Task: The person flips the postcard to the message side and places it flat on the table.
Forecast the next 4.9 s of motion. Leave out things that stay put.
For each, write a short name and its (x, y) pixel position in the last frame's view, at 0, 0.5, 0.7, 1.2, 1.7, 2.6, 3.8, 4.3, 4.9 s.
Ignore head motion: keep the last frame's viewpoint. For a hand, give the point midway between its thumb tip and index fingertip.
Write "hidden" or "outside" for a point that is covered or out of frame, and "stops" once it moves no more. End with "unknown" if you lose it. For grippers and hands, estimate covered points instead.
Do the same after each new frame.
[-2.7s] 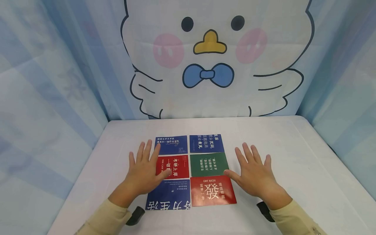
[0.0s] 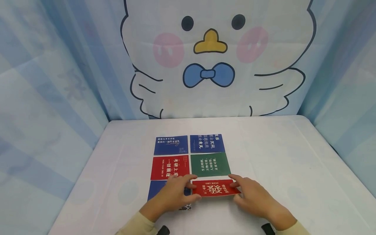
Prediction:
red "GET RICH" postcard with white back: (215, 188) (214, 183) (214, 183) (215, 180) (215, 181) (214, 188) (213, 191) stops
left hand: (200, 186) (196, 177) (195, 174) (197, 174) (198, 178) (198, 187) (196, 188) (197, 192) (196, 175)
right hand: (232, 185) (234, 175) (235, 173) (236, 174) (233, 176) (231, 183) (231, 186) (231, 188) (229, 172)

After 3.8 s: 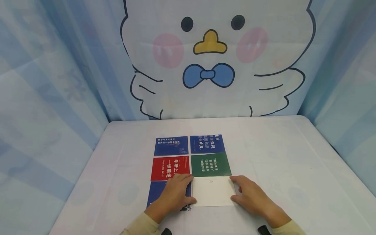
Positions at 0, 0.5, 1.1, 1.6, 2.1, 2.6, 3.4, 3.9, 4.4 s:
left hand: (197, 188) (198, 192) (196, 175) (198, 168) (197, 168) (198, 166) (196, 165) stops
right hand: (232, 186) (232, 189) (230, 172) (225, 164) (224, 166) (224, 166) (225, 166) (229, 165) (230, 163)

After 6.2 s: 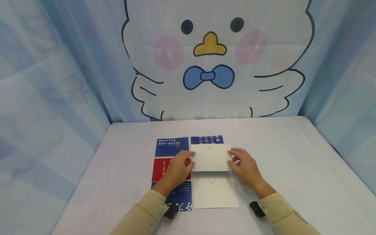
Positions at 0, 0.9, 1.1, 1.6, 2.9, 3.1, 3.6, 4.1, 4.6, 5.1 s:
green postcard with white back: (211, 157) (210, 161) (211, 162) (211, 163) (210, 166) stops
left hand: (196, 157) (197, 163) stops

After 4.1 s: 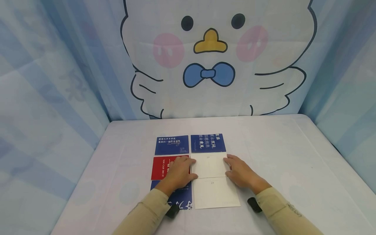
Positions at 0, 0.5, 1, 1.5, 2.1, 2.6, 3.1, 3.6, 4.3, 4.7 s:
left hand: (197, 168) (197, 167) (198, 169) (198, 168) (197, 152) (196, 146) (196, 147) (196, 148) (196, 146) (194, 142)
right hand: (227, 164) (226, 163) (227, 165) (226, 164) (226, 151) (224, 141) (219, 142) (220, 144) (221, 142) (225, 140)

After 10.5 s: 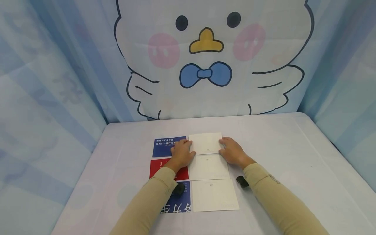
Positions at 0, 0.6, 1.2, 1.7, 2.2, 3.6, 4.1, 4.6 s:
left hand: (195, 146) (194, 146) (194, 146) (194, 145) (180, 149) (155, 207) stops
right hand: (221, 144) (221, 144) (221, 144) (221, 143) (219, 144) (188, 199) stops

